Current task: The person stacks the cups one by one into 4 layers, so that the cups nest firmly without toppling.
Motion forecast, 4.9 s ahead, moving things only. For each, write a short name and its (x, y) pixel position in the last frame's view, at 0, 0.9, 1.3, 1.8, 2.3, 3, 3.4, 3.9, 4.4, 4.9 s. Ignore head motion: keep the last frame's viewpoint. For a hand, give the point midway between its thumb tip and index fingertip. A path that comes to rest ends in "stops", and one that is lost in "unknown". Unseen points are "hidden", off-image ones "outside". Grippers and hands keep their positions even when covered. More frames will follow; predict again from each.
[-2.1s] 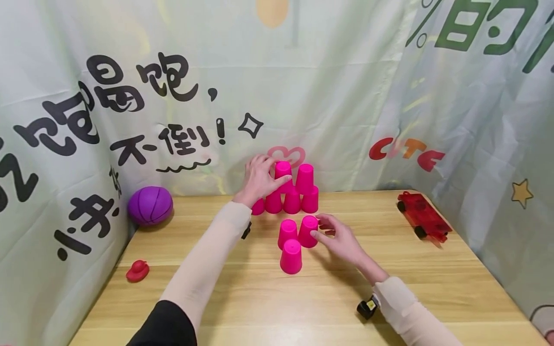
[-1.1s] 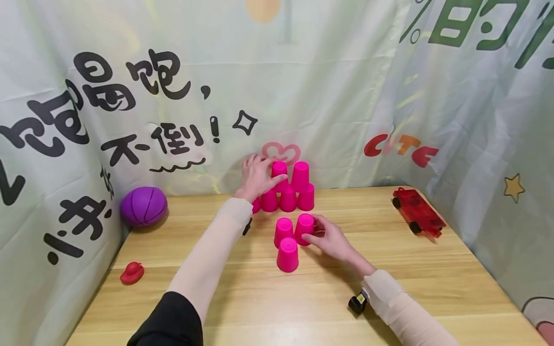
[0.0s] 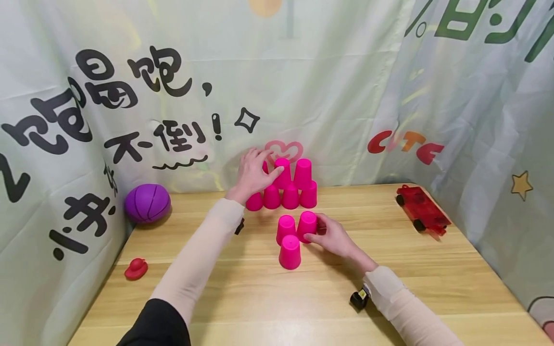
pink plastic cup: (307, 227) (311, 206) (312, 185) (304, 160) (299, 150) stops
pink plastic cup: (286, 229) (286, 229) (286, 229) (286, 229) (286, 228) (284, 228) (283, 228) (284, 228) (283, 227) (272, 214)
left hand: (282, 160) (276, 202) (281, 215) (285, 222) (291, 227) (288, 228) (289, 228) (290, 228) (290, 226) (277, 210)
right hand: (311, 228) (316, 206) (315, 186) (306, 162) (302, 152) (300, 151) (298, 150) (298, 149) (308, 147) (311, 175)

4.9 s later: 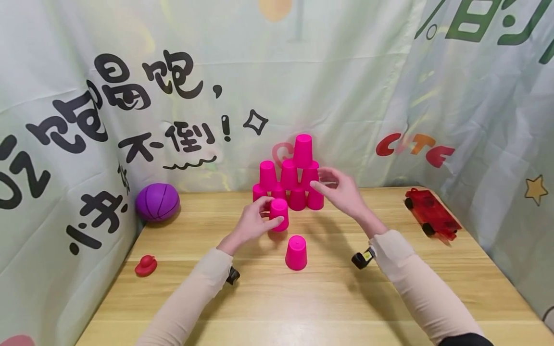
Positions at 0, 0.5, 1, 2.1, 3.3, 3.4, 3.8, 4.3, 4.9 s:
pink plastic cup: (279, 214) (276, 193) (274, 170) (277, 152) stops
left hand: (285, 211) (282, 189) (280, 165) (282, 147) (284, 146) (284, 146) (284, 147) (266, 146) (261, 181)
right hand: (319, 177) (310, 211) (299, 241) (300, 255) stops

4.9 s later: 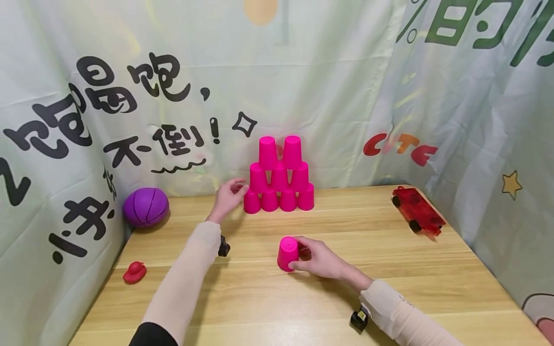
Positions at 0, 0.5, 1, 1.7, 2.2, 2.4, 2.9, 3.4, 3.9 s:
pink plastic cup: (288, 254) (288, 253) (292, 210) (288, 142) (285, 127) (286, 127) (282, 125) stops
right hand: (291, 255) (292, 255) (296, 212) (291, 144) (289, 129) (290, 129) (285, 127) stops

